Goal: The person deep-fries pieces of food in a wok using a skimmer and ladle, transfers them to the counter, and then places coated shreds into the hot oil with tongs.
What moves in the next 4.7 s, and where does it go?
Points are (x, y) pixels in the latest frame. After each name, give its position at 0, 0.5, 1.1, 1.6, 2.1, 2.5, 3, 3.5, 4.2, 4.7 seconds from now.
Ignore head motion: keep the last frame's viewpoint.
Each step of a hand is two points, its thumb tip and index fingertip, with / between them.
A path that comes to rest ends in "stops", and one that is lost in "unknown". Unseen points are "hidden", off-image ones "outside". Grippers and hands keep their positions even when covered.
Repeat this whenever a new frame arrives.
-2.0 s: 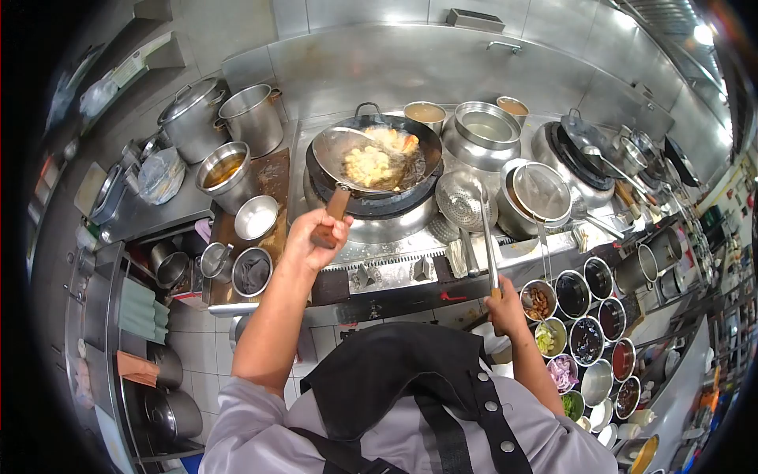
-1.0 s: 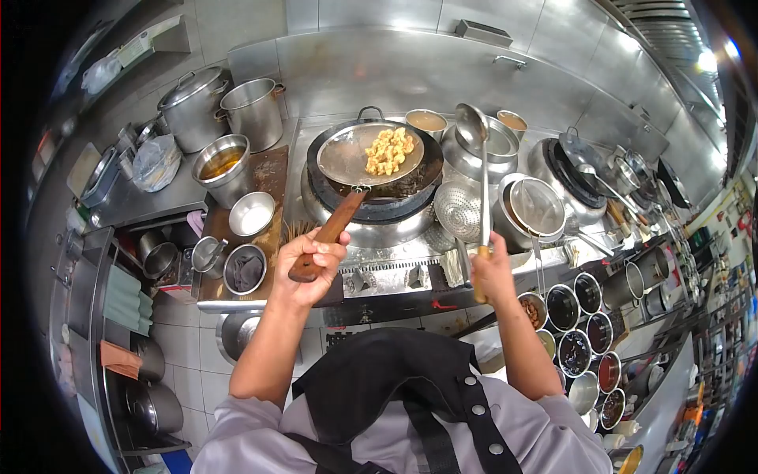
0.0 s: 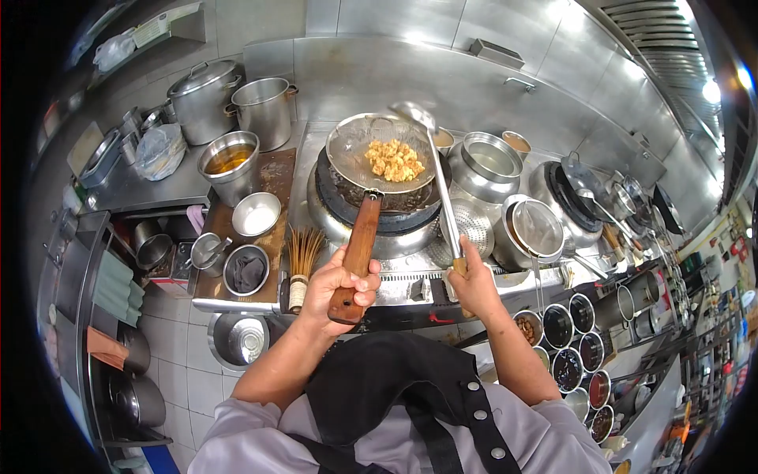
wire mesh skimmer with wooden handle: (379, 154) (391, 109) (383, 160) (394, 163) (409, 192) (422, 213) (425, 208) (414, 197) (350, 117) (348, 133)
steel ladle with wooden grip: (415, 115) (446, 91) (382, 166) (393, 163) (582, 272) hidden hidden hidden (537, 232) (485, 211)
batch of small golden fried pieces: (393, 160) (403, 113) (391, 166) (417, 158) (624, 340) hidden hidden hidden hidden hidden
left hand: (355, 278)/(367, 240) (369, 282)/(369, 224) (357, 278)/(361, 237) (345, 265)/(356, 234) (350, 284)/(349, 283) (383, 290)/(382, 300) (375, 278)/(380, 284) (363, 265)/(369, 271) (316, 257)/(310, 216) (319, 228)/(315, 200)
right hand: (451, 271)/(463, 238) (457, 255)/(471, 224) (436, 239)/(413, 237) (468, 248)/(446, 238) (541, 430)/(544, 410) unknown

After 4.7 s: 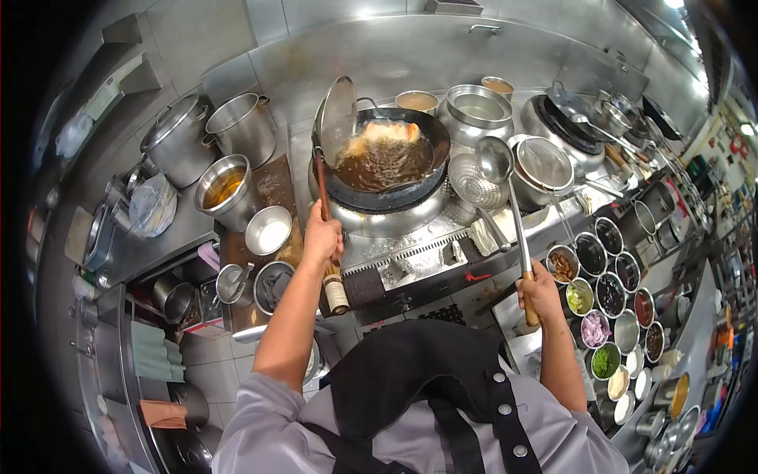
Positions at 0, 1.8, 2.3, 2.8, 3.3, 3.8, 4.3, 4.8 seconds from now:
wire mesh skimmer with wooden handle: (338, 121) (397, 132) (487, 81) (488, 64) (374, 111) (378, 122) (425, 106) (394, 112)
steel ladle with wooden grip: (494, 159) (490, 177) stops
left hand: (338, 223)/(324, 196) (361, 247)/(361, 217) (459, 166)/(457, 145) (466, 177)/(453, 146) (362, 213)/(347, 189) (348, 269)/(335, 227) (387, 241)/(375, 200) (380, 225)/(365, 200)
right hand: (519, 282)/(518, 259) (519, 349)/(521, 346) (519, 393)/(521, 391) (520, 373)/(522, 371) (507, 363)/(509, 357) (507, 353)/(509, 349) stops

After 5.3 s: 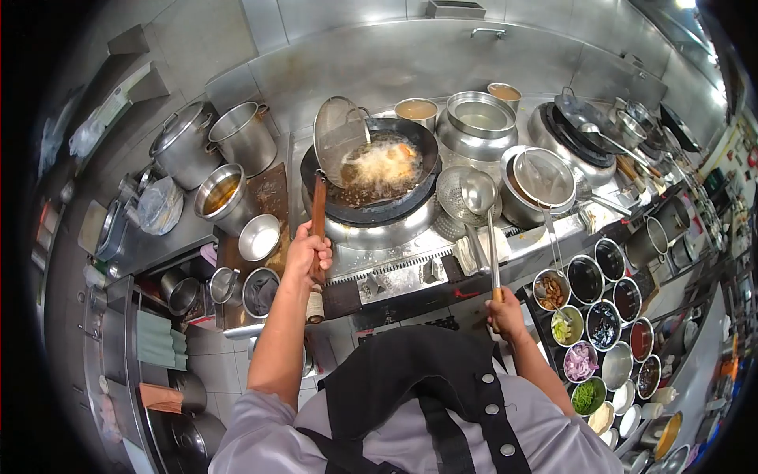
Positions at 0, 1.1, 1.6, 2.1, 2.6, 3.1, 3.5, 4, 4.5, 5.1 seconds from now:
wire mesh skimmer with wooden handle: (341, 142) (350, 139) (334, 141) (339, 139) (343, 130) (345, 143) (354, 136) (357, 142) (357, 139) (354, 153)
steel ladle with wooden grip: (477, 192) (417, 158) (393, 166) (396, 167) (417, 138) (398, 135) (404, 140) (387, 134) (384, 143) (392, 165)
batch of fried pork belly chunks: (385, 162) (385, 162) (375, 174) (367, 176) (374, 173) (374, 173) (375, 169) (381, 178) (381, 178) (376, 186)
left hand: (323, 241)/(316, 217) (315, 285)/(311, 245) (308, 281)/(302, 242) (303, 285)/(298, 243) (310, 282)/(304, 238) (344, 255)/(332, 230) (344, 234)/(335, 208) (323, 242)/(324, 216) (332, 254)/(325, 221) (327, 287)/(319, 249)
right hand: (485, 300)/(489, 288) (541, 227)/(523, 206) (504, 230)/(486, 211) (511, 221)/(491, 206) (538, 213)/(522, 191) (485, 208)/(476, 189) (448, 220)/(448, 210) (462, 248)/(459, 225) (478, 247)/(472, 218) (485, 249)/(483, 224)

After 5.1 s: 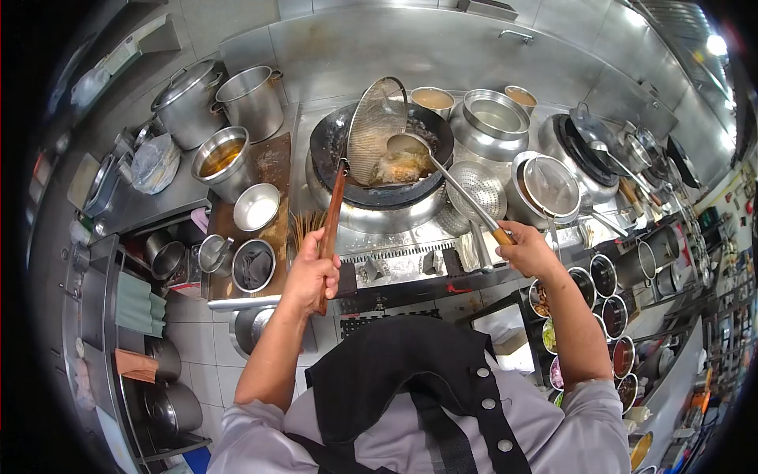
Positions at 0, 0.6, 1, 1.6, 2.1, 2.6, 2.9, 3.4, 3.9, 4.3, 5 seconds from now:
wire mesh skimmer with wooden handle: (377, 132) (364, 135) (368, 114) (358, 111) (395, 123) (360, 104) (385, 143) stops
steel ladle with wooden grip: (409, 150) (395, 131) (400, 137) (398, 139) (413, 152) (485, 166) (476, 199) (482, 199) (482, 199) (482, 199) (497, 198)
batch of fried pork belly chunks: (399, 169) (381, 164) (380, 144) (391, 150) stops
left hand: (336, 269)/(330, 227) (315, 252)/(320, 221) (332, 241)/(331, 205) (330, 260)/(320, 217) (343, 264)/(341, 219) (325, 246)/(317, 210) (332, 251)/(334, 217) (411, 191)/(415, 168) (412, 199)/(417, 171) (427, 286)/(426, 268) (500, 262)/(501, 255)
right hand: (499, 249)/(499, 224) (472, 262)/(471, 237) (460, 247)/(458, 234) (454, 255)/(458, 233) (490, 282)/(489, 257) (500, 306)/(509, 283) (484, 321)/(499, 296) (510, 343)/(507, 342) (573, 269)/(570, 265) (582, 299)/(565, 288) (529, 304)/(518, 293)

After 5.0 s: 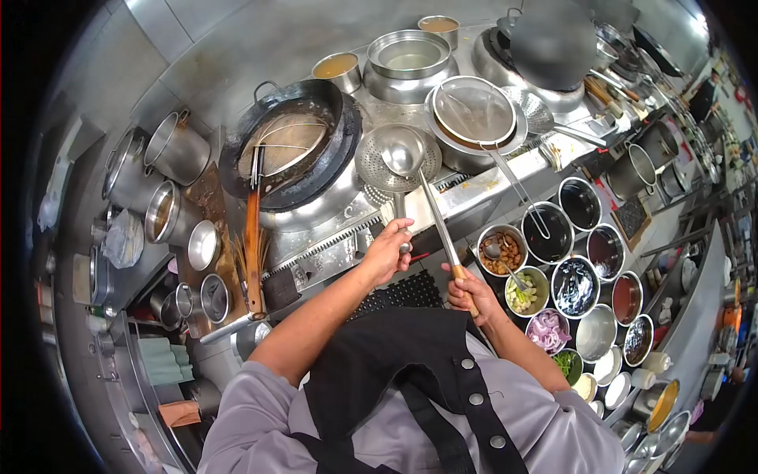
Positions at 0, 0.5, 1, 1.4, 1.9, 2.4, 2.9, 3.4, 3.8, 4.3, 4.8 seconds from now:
wire mesh skimmer with wooden handle: (284, 145) (284, 145) (284, 145) (284, 145) (278, 141) (245, 141) (277, 141) (283, 86) (298, 67) (279, 113) (279, 111)
steel ladle with wooden grip: (402, 154) (363, 109) (369, 107) (392, 149) (392, 160) stops
left hand: (410, 234)/(413, 223) (354, 158)/(353, 157) (352, 184)/(351, 187) (322, 237)/(320, 231) (263, 282)/(245, 255) (204, 316)/(192, 277) (165, 301)/(172, 262) (211, 230)/(219, 199) (271, 230)/(264, 194) (250, 268)/(244, 234) (257, 259)/(250, 228)
right hand: (459, 277)/(446, 263) (479, 294)/(447, 276) (475, 292)/(448, 271) (441, 292)/(442, 271) (431, 293)/(435, 275) (459, 302)/(455, 306) (456, 328)/(460, 331) (466, 343)/(468, 348) (473, 345)/(475, 347) (473, 335)/(478, 336) (478, 348)/(481, 352)

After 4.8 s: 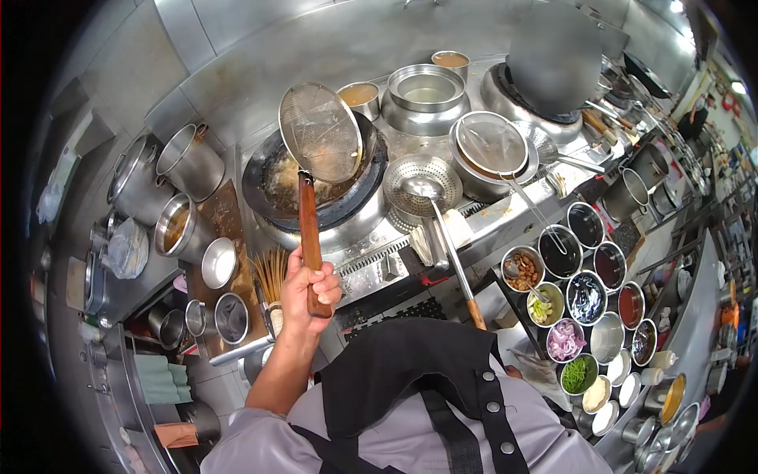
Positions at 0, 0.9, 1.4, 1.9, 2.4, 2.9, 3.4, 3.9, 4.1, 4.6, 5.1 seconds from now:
wire mesh skimmer with wooden handle: (320, 133) (367, 76) (231, 157) (247, 167) (265, 171) (276, 187) (269, 189) (254, 171) (261, 177) (249, 150) (258, 184)
steel ladle with wooden grip: (422, 188) (420, 188) (360, 109) (336, 135) (328, 141) (333, 144) (339, 105) (370, 96) (341, 110) (310, 71) (303, 117)
batch of fried pork belly chunks: (287, 178) (287, 178) (287, 178) (287, 178) (299, 176) (290, 190) (278, 183) (240, 174) (242, 186) (232, 147) (248, 188)
left hand: (318, 271)/(309, 241) (368, 227)/(348, 193) (264, 281)/(246, 256) (265, 265)/(255, 248) (258, 277)/(256, 256) (269, 254)/(277, 250) (245, 278)/(261, 266) (243, 306)/(253, 274) (258, 308)/(267, 271) (279, 311)/(270, 276) (263, 314)/(266, 279)
right hand: (496, 364)/(499, 368) (459, 306)/(467, 286) (420, 255)/(423, 229) (364, 225)/(371, 208) (373, 224)/(374, 209) (351, 250)/(358, 233) (379, 223)/(384, 197) (383, 226)/(392, 203) (384, 243)/(389, 213) (359, 228)/(366, 191) (381, 253)/(381, 217)

